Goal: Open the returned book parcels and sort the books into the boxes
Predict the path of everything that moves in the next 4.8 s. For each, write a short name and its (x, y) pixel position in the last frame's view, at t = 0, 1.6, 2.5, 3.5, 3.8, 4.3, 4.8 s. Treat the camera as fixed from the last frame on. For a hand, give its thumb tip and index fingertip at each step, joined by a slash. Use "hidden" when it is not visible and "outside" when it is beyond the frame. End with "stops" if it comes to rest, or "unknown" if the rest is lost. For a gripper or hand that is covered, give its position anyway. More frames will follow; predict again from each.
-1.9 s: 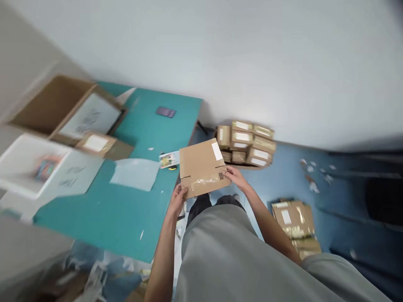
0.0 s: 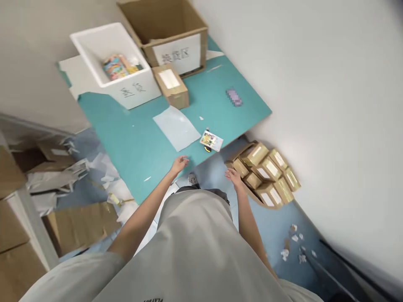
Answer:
white foam wrapping sheet: (176, 128) hidden (78, 184) hidden hidden hidden hidden
small picture book with pink back: (212, 141) (207, 141) (206, 136) (165, 123) (168, 121) (169, 125) (172, 122)
right hand: (226, 171)/(226, 169) (196, 137)/(197, 138) (206, 138)/(209, 139) (170, 130)/(168, 124) (175, 128)/(171, 122) (180, 123)/(177, 119) (176, 114)/(174, 116)

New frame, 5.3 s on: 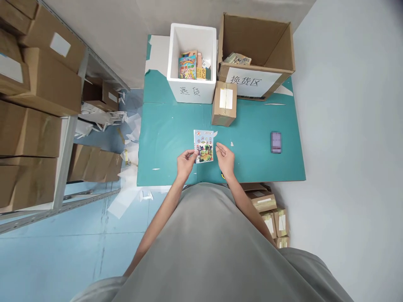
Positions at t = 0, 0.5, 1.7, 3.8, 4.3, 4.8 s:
small picture book with pink back: (204, 146) (206, 148) (207, 157) (218, 148) (191, 143) (207, 149)
left hand: (198, 151)/(197, 151) (203, 154)/(198, 147) (199, 158)/(197, 151) (219, 160)/(221, 147) (195, 142)/(203, 144) (199, 155)/(198, 148)
right hand: (214, 148)/(214, 144) (212, 149)/(212, 146) (215, 157)/(212, 154) unknown

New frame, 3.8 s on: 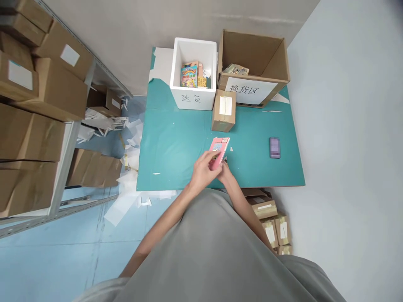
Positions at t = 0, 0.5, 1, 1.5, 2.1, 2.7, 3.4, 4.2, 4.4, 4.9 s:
small picture book with pink back: (219, 152) (192, 147) (208, 153) (207, 57) (207, 57) (207, 57) hidden hidden hidden hidden
small taped cardboard parcel: (224, 111) (224, 111) (224, 111) (224, 111) (224, 111) (209, 132) (200, 148) (195, 160) (196, 159) (186, 164)
left hand: (219, 163)/(221, 151) (196, 147)/(203, 149) (200, 159)/(198, 153) (182, 81)/(173, 72) (208, 126)/(206, 126) (196, 144)/(191, 135) (189, 163)/(186, 155) (179, 166)/(178, 164) (181, 167)/(181, 166) (171, 180)/(170, 174)

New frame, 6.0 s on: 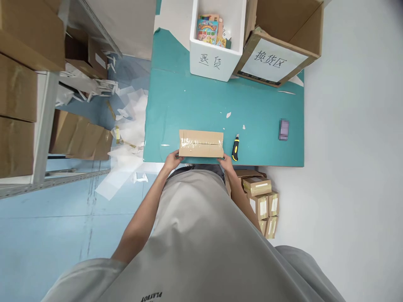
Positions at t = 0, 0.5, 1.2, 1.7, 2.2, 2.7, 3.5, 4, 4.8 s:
small taped cardboard parcel: (201, 143) (203, 141) (202, 139) (201, 144) (201, 140) (201, 141) (216, 141) (199, 143) (183, 139)
left hand: (183, 158)/(184, 151) (183, 150)/(183, 146) (182, 151)/(182, 147) (179, 147)/(178, 141) (182, 152)/(182, 148) (183, 144)/(180, 140) (215, 165)/(220, 154) (184, 149)/(181, 144) (163, 148)/(161, 149)
right hand: (217, 158)/(215, 153) (220, 150)/(219, 144) (220, 154)/(217, 154) (223, 150)/(221, 147) unknown

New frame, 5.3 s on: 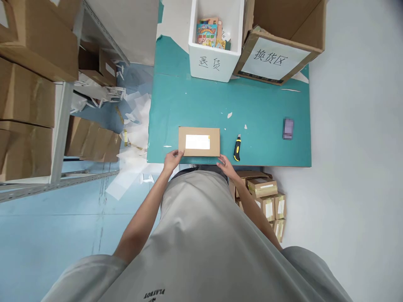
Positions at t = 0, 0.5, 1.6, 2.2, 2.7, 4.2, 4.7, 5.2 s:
small taped cardboard parcel: (199, 142) (211, 142) (216, 139) (214, 138) (214, 135) (214, 139) (204, 139) (246, 138)
yellow and black utility knife: (237, 148) (237, 148) (240, 145) (232, 129) (206, 137) (256, 137) (239, 143) (276, 129)
left hand: (184, 151)/(182, 153) (194, 144)/(191, 140) (201, 144)/(196, 137) (202, 144)/(199, 136) (202, 143)/(200, 136) (199, 142)/(196, 136) (183, 140)/(178, 137) (235, 148)/(225, 137)
right hand: (215, 161)/(216, 152) (232, 149)/(231, 142) (238, 144)/(240, 143) (231, 130)/(231, 133) (206, 141)/(209, 140) (252, 141)/(252, 140) (228, 140)/(227, 141) (263, 130)/(265, 131)

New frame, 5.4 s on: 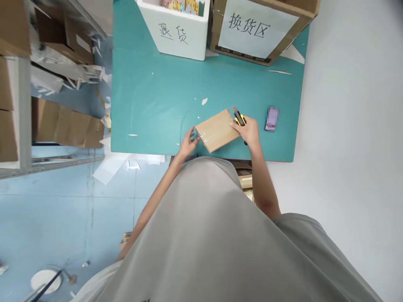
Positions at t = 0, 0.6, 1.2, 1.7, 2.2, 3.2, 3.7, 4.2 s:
yellow and black utility knife: (240, 121) (217, 139) (216, 146) (214, 144) (213, 145) (238, 136) (239, 135) (234, 136)
left hand: (202, 137)/(196, 124) (202, 129)/(201, 121) (206, 131)/(204, 123) (206, 130)/(204, 123) (206, 130)/(203, 122) (203, 133)/(201, 126) (198, 140)/(196, 122) (213, 136)/(217, 122)
right hand: (231, 122)/(235, 124) (218, 142)/(218, 136) (219, 152)/(218, 143) (217, 150)/(216, 140) (217, 150)/(216, 141) (237, 142)/(239, 134) (237, 138)/(241, 134) (235, 141)/(236, 134)

